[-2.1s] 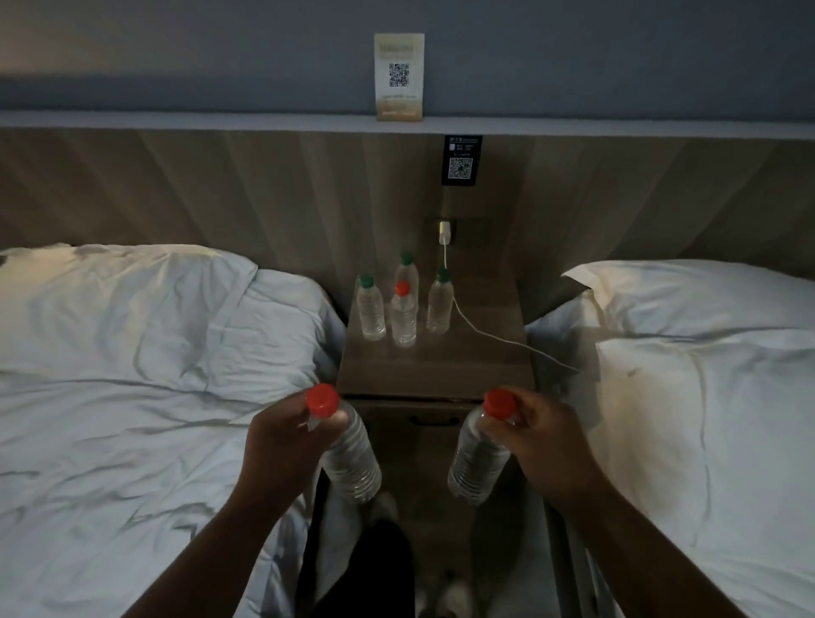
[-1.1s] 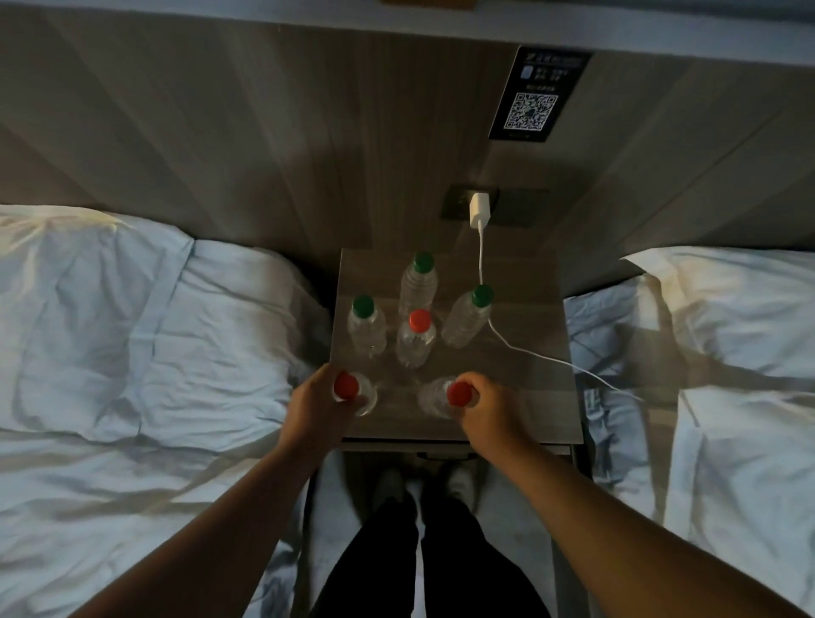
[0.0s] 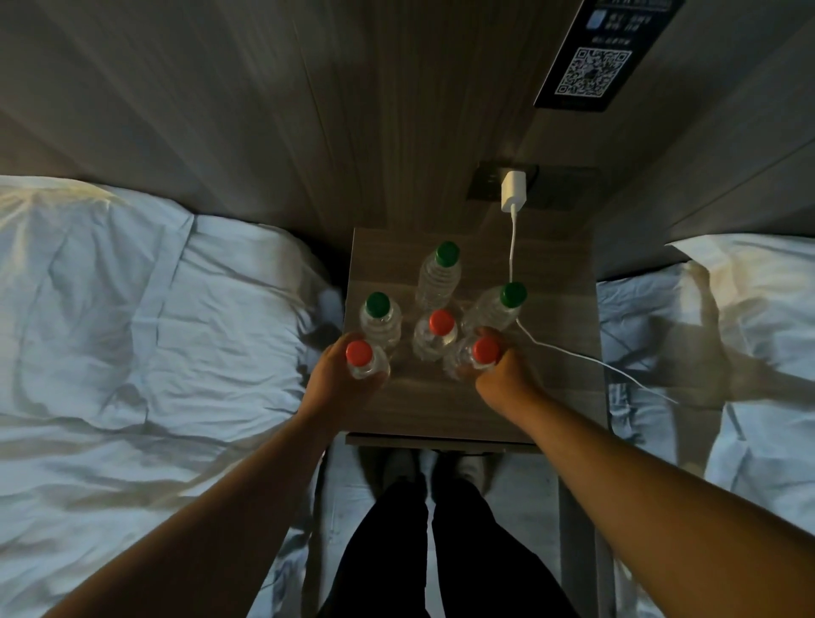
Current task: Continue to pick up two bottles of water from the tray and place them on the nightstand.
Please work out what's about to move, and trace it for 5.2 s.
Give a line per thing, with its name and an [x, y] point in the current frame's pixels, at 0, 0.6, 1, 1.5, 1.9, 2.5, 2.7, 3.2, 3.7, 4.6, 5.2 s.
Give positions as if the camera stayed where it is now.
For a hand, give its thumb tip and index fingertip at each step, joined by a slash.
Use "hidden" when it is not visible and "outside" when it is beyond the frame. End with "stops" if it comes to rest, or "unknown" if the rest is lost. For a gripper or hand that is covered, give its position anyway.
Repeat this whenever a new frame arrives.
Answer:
left hand: [386, 373]/[375, 350] [366, 366]/[359, 354] [477, 416]/[488, 392] outside outside outside outside unknown
right hand: [463, 372]/[471, 335] [512, 374]/[518, 348] [745, 484]/[747, 469] outside outside outside unknown

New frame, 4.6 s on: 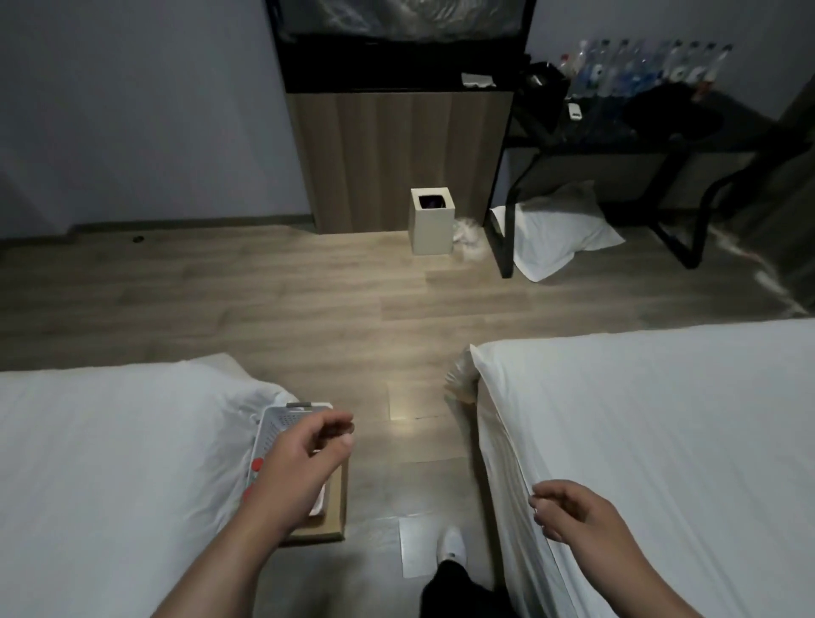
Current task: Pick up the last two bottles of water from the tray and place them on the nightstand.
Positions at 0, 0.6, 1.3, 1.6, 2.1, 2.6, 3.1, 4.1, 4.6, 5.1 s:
clear water bottle with red cap: [311, 460] [311, 460] [311, 460] [311, 460] [311, 460] [311, 460] [312, 460] [314, 430] [316, 377] [389, 317]
clear water bottle with red cap: [288, 456] [288, 456] [288, 456] [288, 456] [288, 456] [288, 456] [288, 458] [278, 420] [264, 351] [308, 313]
left hand: [347, 442]/[355, 421] [288, 342]/[284, 345] [239, 230]/[233, 229] [241, 258]/[242, 263] [288, 256]/[284, 271] [326, 319]/[326, 332] [303, 432]/[299, 444] [295, 410]/[291, 413] [290, 327]/[291, 327] [382, 239]/[386, 248]
right hand: [536, 509]/[530, 500] [358, 272]/[352, 266] [308, 218]/[299, 217] [251, 206]/[245, 208] [244, 245]/[239, 249] [280, 288]/[280, 289] [286, 428]/[282, 444] [273, 410]/[263, 410] [251, 313]/[245, 316] [302, 258]/[298, 255]

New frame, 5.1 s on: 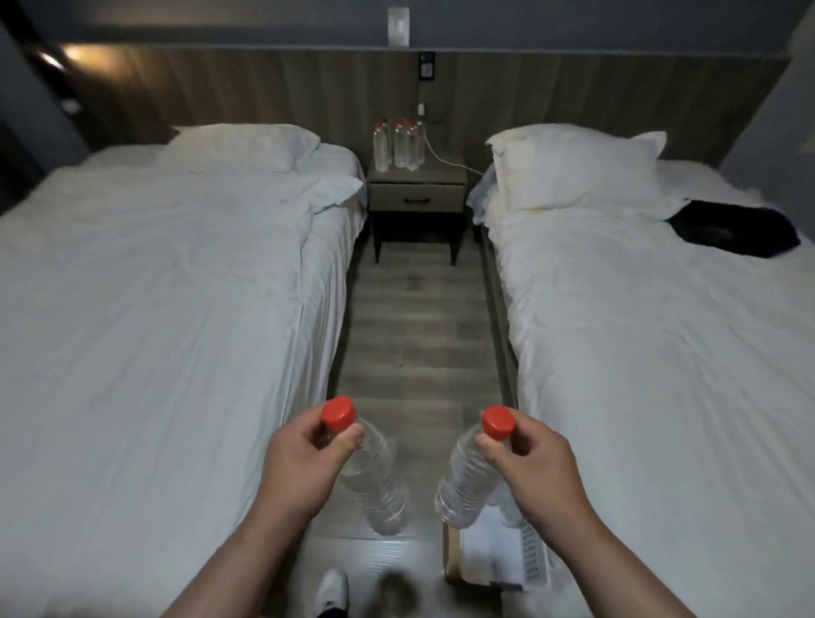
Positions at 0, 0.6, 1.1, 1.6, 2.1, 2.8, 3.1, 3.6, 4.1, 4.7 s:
clear water bottle with red cap: [369, 470] [226, 355] [313, 255] [319, 183] [352, 156] [387, 116] [381, 130] [390, 151] [394, 159] [393, 157]
clear water bottle with red cap: [472, 471] [331, 341] [394, 254] [393, 175] [404, 132] [431, 92] [424, 102] [422, 119] [420, 131] [422, 132]
left hand: [361, 430]/[359, 421] [228, 327]/[220, 309] [313, 237]/[316, 208] [318, 153]/[319, 146] [355, 134]/[354, 118] [391, 88]/[393, 82] [387, 100]/[383, 97] [394, 126]/[390, 122] [400, 133]/[396, 131] [401, 134]/[399, 121]
right hand: [476, 440]/[477, 421] [340, 324]/[336, 307] [397, 251]/[399, 247] [392, 172]/[393, 162] [407, 133]/[408, 124] [429, 93]/[430, 85] [421, 99]/[425, 98] [420, 120]/[423, 117] [420, 132]/[421, 131] [419, 134]/[421, 133]

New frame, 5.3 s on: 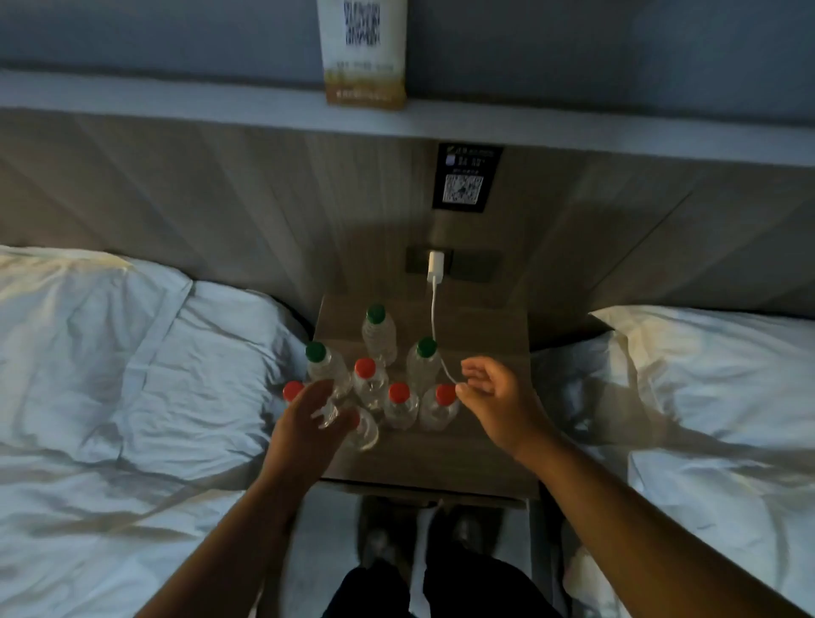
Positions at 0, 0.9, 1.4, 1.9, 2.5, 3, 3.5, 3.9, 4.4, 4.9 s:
left hand: [358, 412]/[341, 383] [408, 378]/[428, 381] [549, 605]/[566, 580] outside unknown
right hand: [455, 385]/[457, 363] [606, 509]/[595, 514] outside outside unknown

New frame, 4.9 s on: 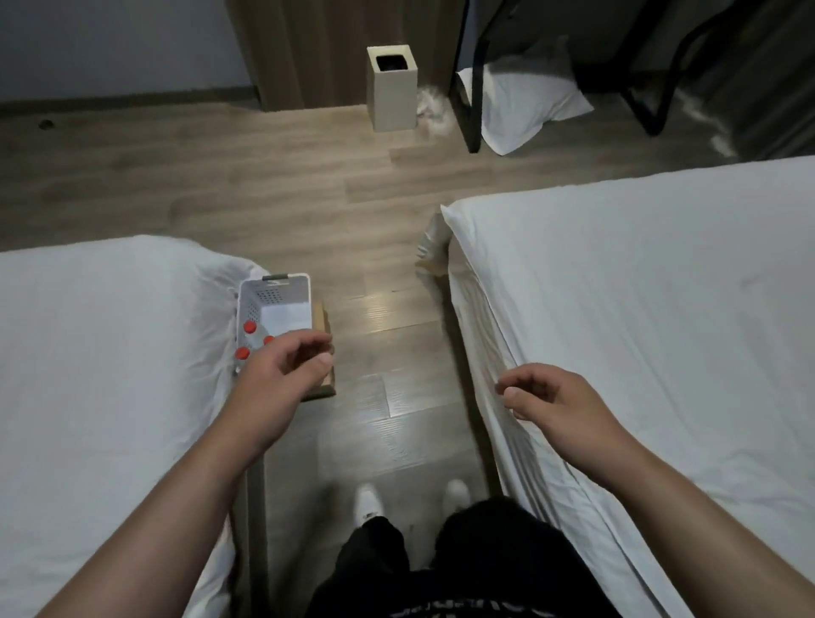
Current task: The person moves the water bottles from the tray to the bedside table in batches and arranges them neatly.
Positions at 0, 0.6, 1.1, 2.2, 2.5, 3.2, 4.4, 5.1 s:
clear water bottle with red cap: [300, 350] [300, 350] [300, 350] [300, 350] [300, 350] [300, 350] [288, 326] [295, 196]
clear water bottle with red cap: [270, 343] [270, 343] [270, 343] [270, 343] [270, 343] [270, 343] [263, 312] [223, 184]
left hand: [334, 358]/[336, 335] [413, 201]/[409, 191] [279, 166]/[276, 166] [277, 107]/[272, 129] [332, 144]/[325, 157] [336, 256]/[346, 261] [279, 319]/[276, 330] [279, 144]/[286, 170]
right hand: [506, 394]/[497, 388] [525, 229]/[518, 229] [384, 141]/[378, 137] [250, 75]/[249, 76] [267, 90]/[268, 90] [259, 226]/[259, 229] [264, 310]/[257, 310] [210, 149]/[201, 152]

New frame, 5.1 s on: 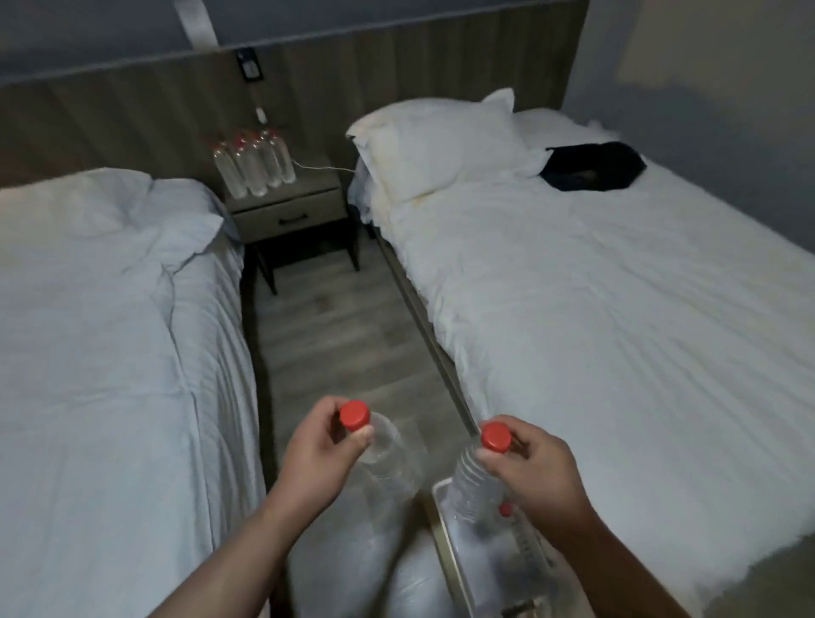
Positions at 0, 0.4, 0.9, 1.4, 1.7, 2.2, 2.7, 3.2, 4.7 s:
clear water bottle with red cap: [381, 450] [222, 471] [129, 372] [211, 266] [205, 214] [192, 167] [240, 123] [264, 125] [267, 148]
clear water bottle with red cap: [479, 477] [346, 436] [249, 343] [300, 262] [291, 194] [265, 156] [305, 131] [307, 122] [291, 141]
left hand: [375, 434]/[367, 417] [207, 433]/[203, 415] [128, 354]/[120, 336] [201, 255]/[199, 241] [194, 212]/[191, 193] [191, 166]/[184, 151] [240, 125]/[237, 112] [265, 125]/[258, 121] [269, 146]/[263, 146]
right hand: [478, 464]/[479, 451] [334, 407]/[331, 382] [248, 322]/[242, 313] [296, 248]/[292, 235] [283, 188]/[280, 168] [263, 153]/[252, 134] [303, 125]/[300, 117] [304, 117]/[306, 113] [286, 139]/[288, 139]

